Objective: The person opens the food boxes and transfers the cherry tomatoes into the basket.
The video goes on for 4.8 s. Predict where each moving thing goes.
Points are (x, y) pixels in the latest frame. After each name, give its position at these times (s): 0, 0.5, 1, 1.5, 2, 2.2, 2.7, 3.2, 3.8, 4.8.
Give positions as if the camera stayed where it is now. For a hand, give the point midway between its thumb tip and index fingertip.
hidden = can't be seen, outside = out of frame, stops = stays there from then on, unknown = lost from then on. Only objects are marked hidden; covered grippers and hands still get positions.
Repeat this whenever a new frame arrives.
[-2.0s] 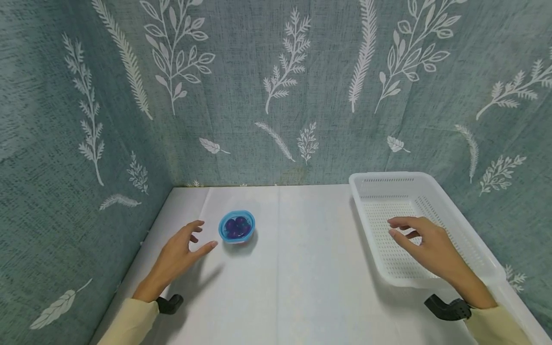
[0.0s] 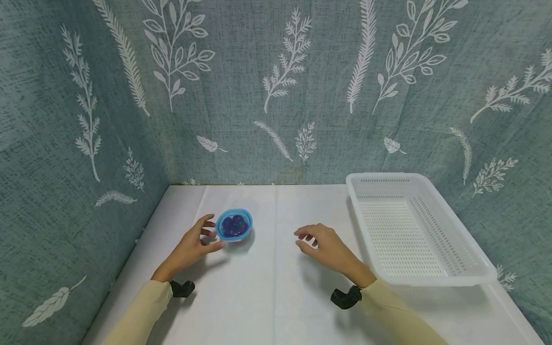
left hand: (214, 227) (217, 226) (220, 227) (222, 226) stops
right hand: (288, 239) (276, 241) (264, 241) (250, 236) (242, 235) (241, 237) (236, 241) stops

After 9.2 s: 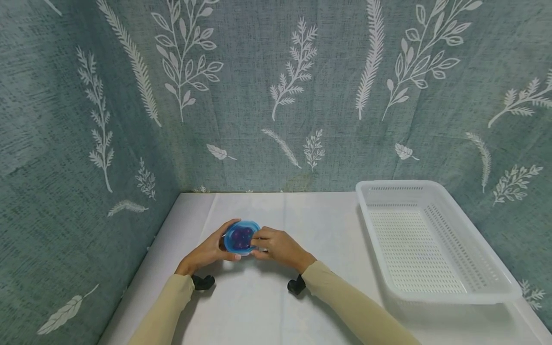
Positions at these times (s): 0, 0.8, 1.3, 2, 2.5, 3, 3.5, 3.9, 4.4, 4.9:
blue plastic lid: (242, 237) (242, 236) (254, 227) (281, 222) (297, 226) (300, 228) stops
right hand: (244, 250) (245, 245) (258, 238) (283, 232) (296, 235) (299, 238) (299, 242) (295, 241) (282, 233) (271, 233)

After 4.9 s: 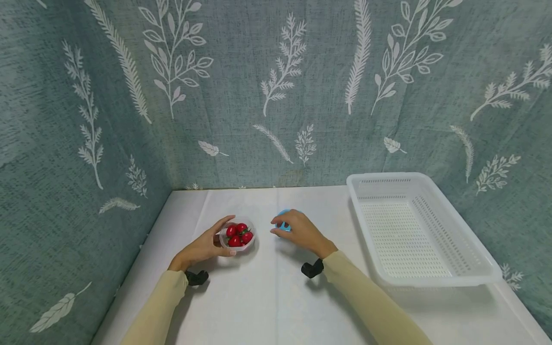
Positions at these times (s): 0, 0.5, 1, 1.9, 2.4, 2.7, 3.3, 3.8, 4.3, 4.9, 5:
red cherry tomato: (247, 237) (247, 237) (247, 237) (247, 237) (248, 235) (250, 227) (253, 227) (268, 219) (283, 209) (309, 202) (314, 202)
right hand: (264, 228) (250, 231) (241, 236) (240, 242) (241, 236) (242, 229) (244, 229) (258, 220) (275, 211) (300, 203) (305, 203)

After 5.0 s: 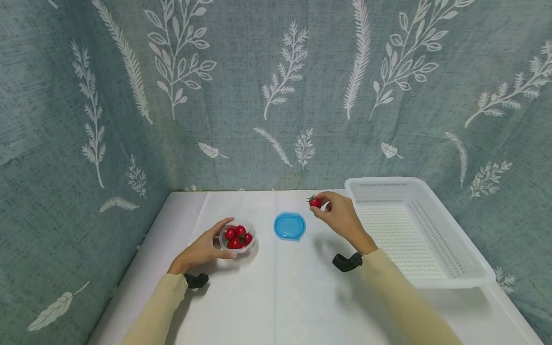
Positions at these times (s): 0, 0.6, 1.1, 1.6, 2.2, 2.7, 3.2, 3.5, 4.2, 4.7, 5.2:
red cherry tomato: (316, 203) (355, 204) (383, 219) (394, 238) (404, 274) stops
right hand: (305, 205) (346, 206) (373, 223) (385, 242) (393, 240) (380, 231) (362, 221) (349, 220) (318, 222) (296, 224) (270, 229)

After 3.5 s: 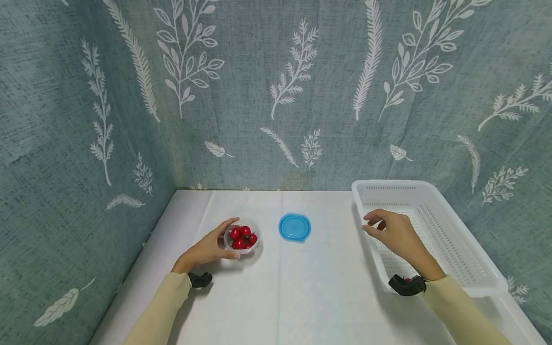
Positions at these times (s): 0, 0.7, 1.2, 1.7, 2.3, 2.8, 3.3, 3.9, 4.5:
right hand: (356, 223) (324, 225) (302, 226) (275, 230) (251, 235) (244, 240) (240, 243) (237, 244) (233, 246)

